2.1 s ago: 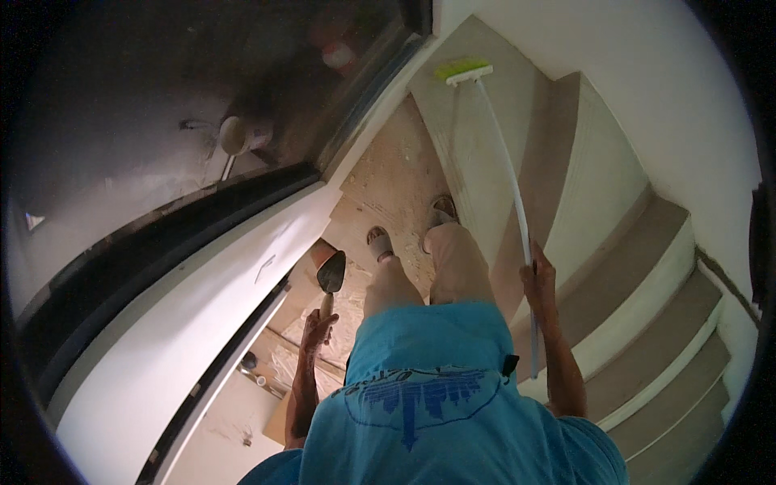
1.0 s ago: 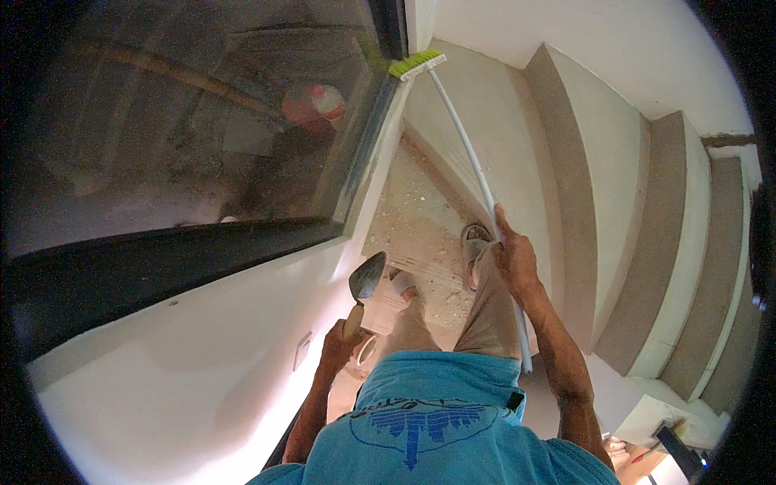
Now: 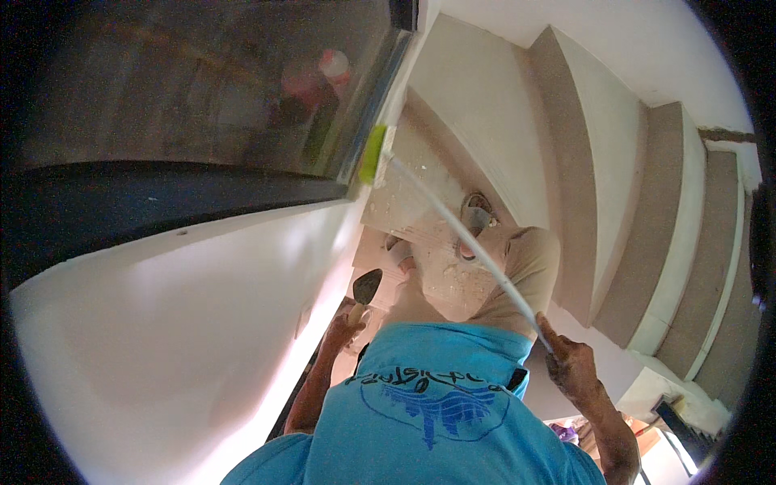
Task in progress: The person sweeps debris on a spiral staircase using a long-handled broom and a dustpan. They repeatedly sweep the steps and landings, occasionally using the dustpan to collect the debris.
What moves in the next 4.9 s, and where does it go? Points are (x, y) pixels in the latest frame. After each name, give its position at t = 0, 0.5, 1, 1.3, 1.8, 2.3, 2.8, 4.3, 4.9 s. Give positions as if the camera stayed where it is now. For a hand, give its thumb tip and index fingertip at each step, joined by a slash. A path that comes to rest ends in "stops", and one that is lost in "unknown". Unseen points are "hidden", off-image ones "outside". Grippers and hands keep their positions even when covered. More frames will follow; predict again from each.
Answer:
broom with green bristles and white handle: (451, 222) (446, 236) (444, 231) (453, 219) (517, 168) (468, 162) (480, 199) (455, 256) (466, 245)
left hand: (365, 325)/(355, 324) (362, 331)/(353, 331) (359, 324)/(351, 321) (356, 326)/(348, 316) (360, 328)/(351, 317) (360, 326)/(350, 313) (360, 318)/(355, 308) (361, 329)/(354, 326) (363, 325)/(355, 322)
right hand: (549, 352)/(540, 315) (544, 351)/(532, 318) (546, 339)/(533, 305) (544, 337)/(532, 303) (538, 265)/(542, 218) (493, 251)/(496, 207) (523, 298)/(519, 258) (521, 347)/(510, 309) (522, 336)/(513, 299)

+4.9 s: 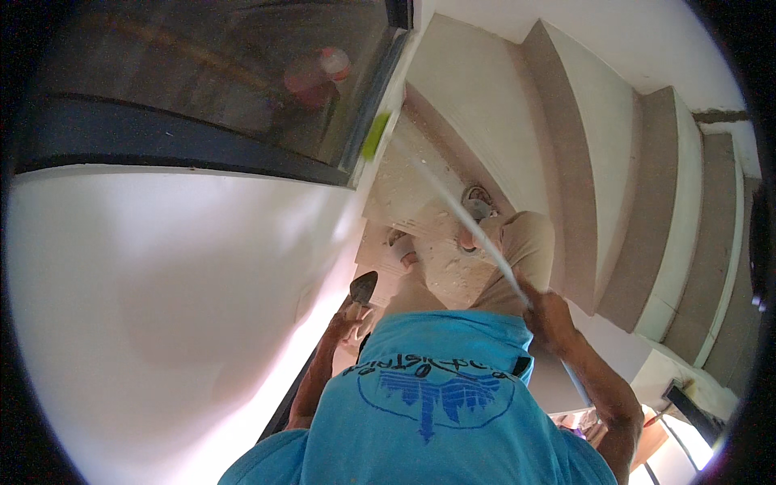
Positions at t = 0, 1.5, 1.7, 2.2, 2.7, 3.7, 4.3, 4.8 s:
broom with green bristles and white handle: (467, 221) (484, 185) (468, 228) (457, 235) (449, 238) (484, 135) (477, 130) (494, 195)
right hand: (531, 312)/(519, 272) (526, 267)/(518, 225) (547, 325)/(532, 284) (534, 331)/(518, 290) (539, 338)/(520, 301) (497, 189)/(497, 151) (488, 188)/(489, 152) (544, 287)/(539, 246)

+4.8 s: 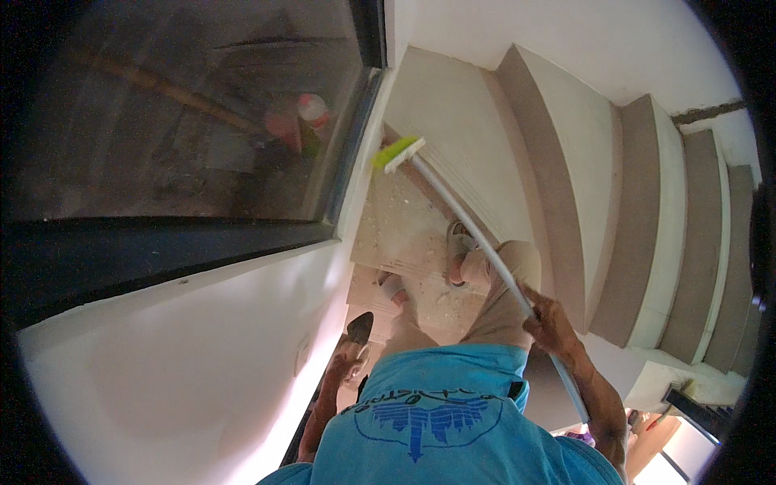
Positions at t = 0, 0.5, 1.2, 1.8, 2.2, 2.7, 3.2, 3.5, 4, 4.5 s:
broom with green bristles and white handle: (479, 238) (507, 180) (547, 252) (542, 353) (530, 239) (492, 179) (500, 212) (510, 229) (465, 291) (459, 298)
metal trowel with wooden handle: hidden (357, 331) (362, 323) (364, 306) (363, 308) (364, 325) (362, 315) (357, 311) (359, 325) (350, 329)
right hand: (533, 321)/(525, 283) (538, 223)/(525, 195) (568, 320)/(567, 285) (538, 453)/(550, 426) (546, 320)/(553, 288) (522, 228)/(510, 196) (575, 321)/(570, 297) (563, 337)/(556, 320) (511, 361)/(502, 331) (492, 357)/(483, 328)

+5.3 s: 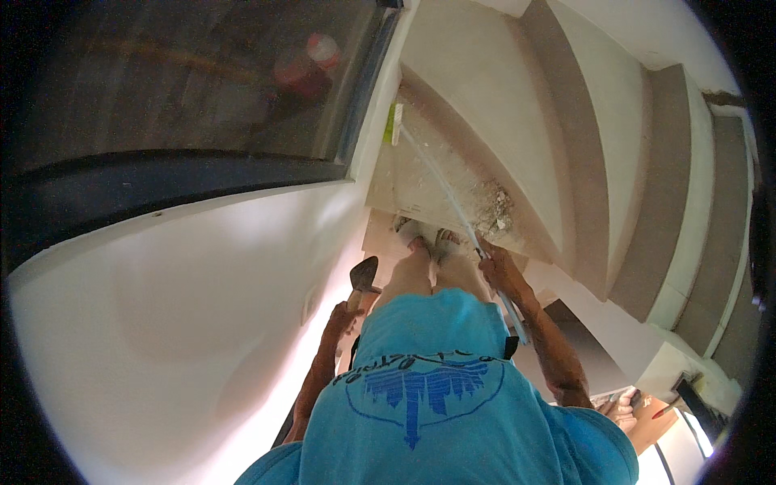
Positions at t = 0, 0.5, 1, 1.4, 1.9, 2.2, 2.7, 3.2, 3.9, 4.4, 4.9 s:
broom with green bristles and white handle: (455, 204) (468, 262) (466, 235) (471, 223) (469, 267) (467, 203) (488, 225) (507, 253) (506, 259) (491, 192) (504, 237)
metal trowel with wooden handle: (361, 279) (366, 310) (367, 306) (370, 309) (372, 313) (373, 311) (371, 312) (369, 312) (368, 307) (363, 295) (368, 301)
left hand: (361, 313)/(355, 316) (372, 335)/(366, 339) (371, 337)/(365, 338) (373, 337)/(366, 339) (374, 344)/(371, 340) (378, 338)/(372, 340) (374, 343)/(372, 344) (374, 338)/(367, 342) (372, 336)/(365, 339) stops
right hand: (486, 262)/(479, 235) (517, 312)/(502, 285) (498, 275)/(487, 251) (507, 279)/(496, 258) (513, 314)/(499, 286) (502, 253)/(493, 229) (520, 287)/(513, 261) (537, 317)/(529, 292) (539, 321)/(533, 294) (518, 231)/(510, 226) (534, 288)/(530, 290)

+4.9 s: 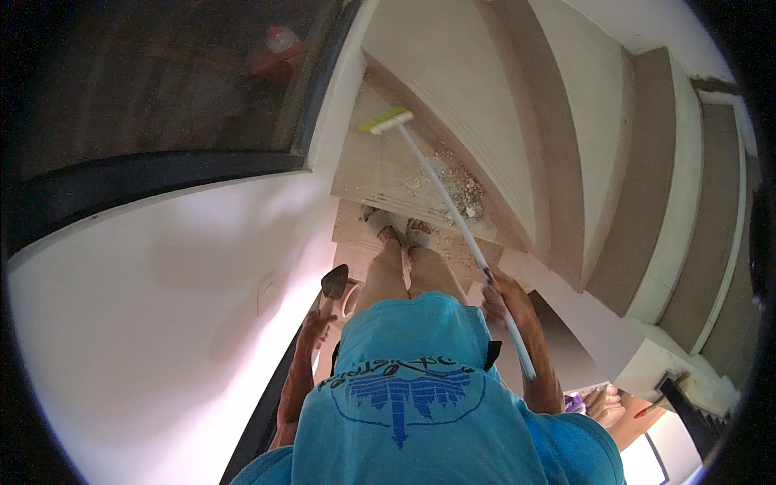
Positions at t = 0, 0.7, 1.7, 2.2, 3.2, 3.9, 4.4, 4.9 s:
broom with green bristles and white handle: (460, 222) (465, 234) (441, 150) (431, 174) (461, 216) (469, 125) (466, 105) (467, 100)
left hand: (335, 318)/(327, 321) (333, 315)/(326, 320) (335, 316)/(328, 317) (330, 314)/(325, 315) (336, 311)/(328, 314) (335, 310)/(329, 313) (346, 330)/(339, 333) (345, 330)/(339, 333)
right hand: (492, 277)/(488, 278) (498, 317)/(489, 296) (498, 199)/(482, 173) (497, 233)/(481, 209) (539, 318)/(536, 300) (548, 149)/(529, 132) (535, 116)/(519, 104) (533, 105)/(518, 94)

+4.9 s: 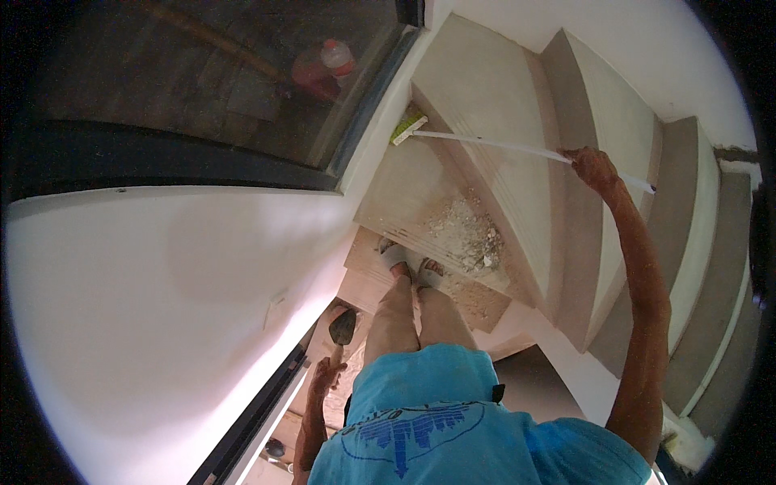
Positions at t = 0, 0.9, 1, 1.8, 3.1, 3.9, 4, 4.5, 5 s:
broom with green bristles and white handle: (512, 147) (517, 173) (517, 168) (495, 215) (459, 285) (448, 277) (450, 277) (449, 274) (447, 271)
metal trowel with wooden handle: (342, 331) (346, 329) (345, 328) (339, 320) (385, 147) (388, 124) (396, 119) (389, 127) (397, 119)
left hand: (346, 366)/(338, 368) (348, 364)/(340, 365) (347, 364)/(339, 365) (344, 357)/(337, 357) (395, 182)/(378, 163) (402, 155)/(387, 137) (403, 152)/(389, 134) (391, 162)/(383, 140) (403, 159)/(395, 133)
right hand: (576, 163)/(563, 150) (589, 198)/(576, 180) (587, 190)/(574, 173) (564, 253)/(555, 234) (488, 405)/(493, 384) (475, 401)/(482, 378) (473, 403)/(481, 379) (473, 400)/(480, 378) (466, 399)/(474, 374)

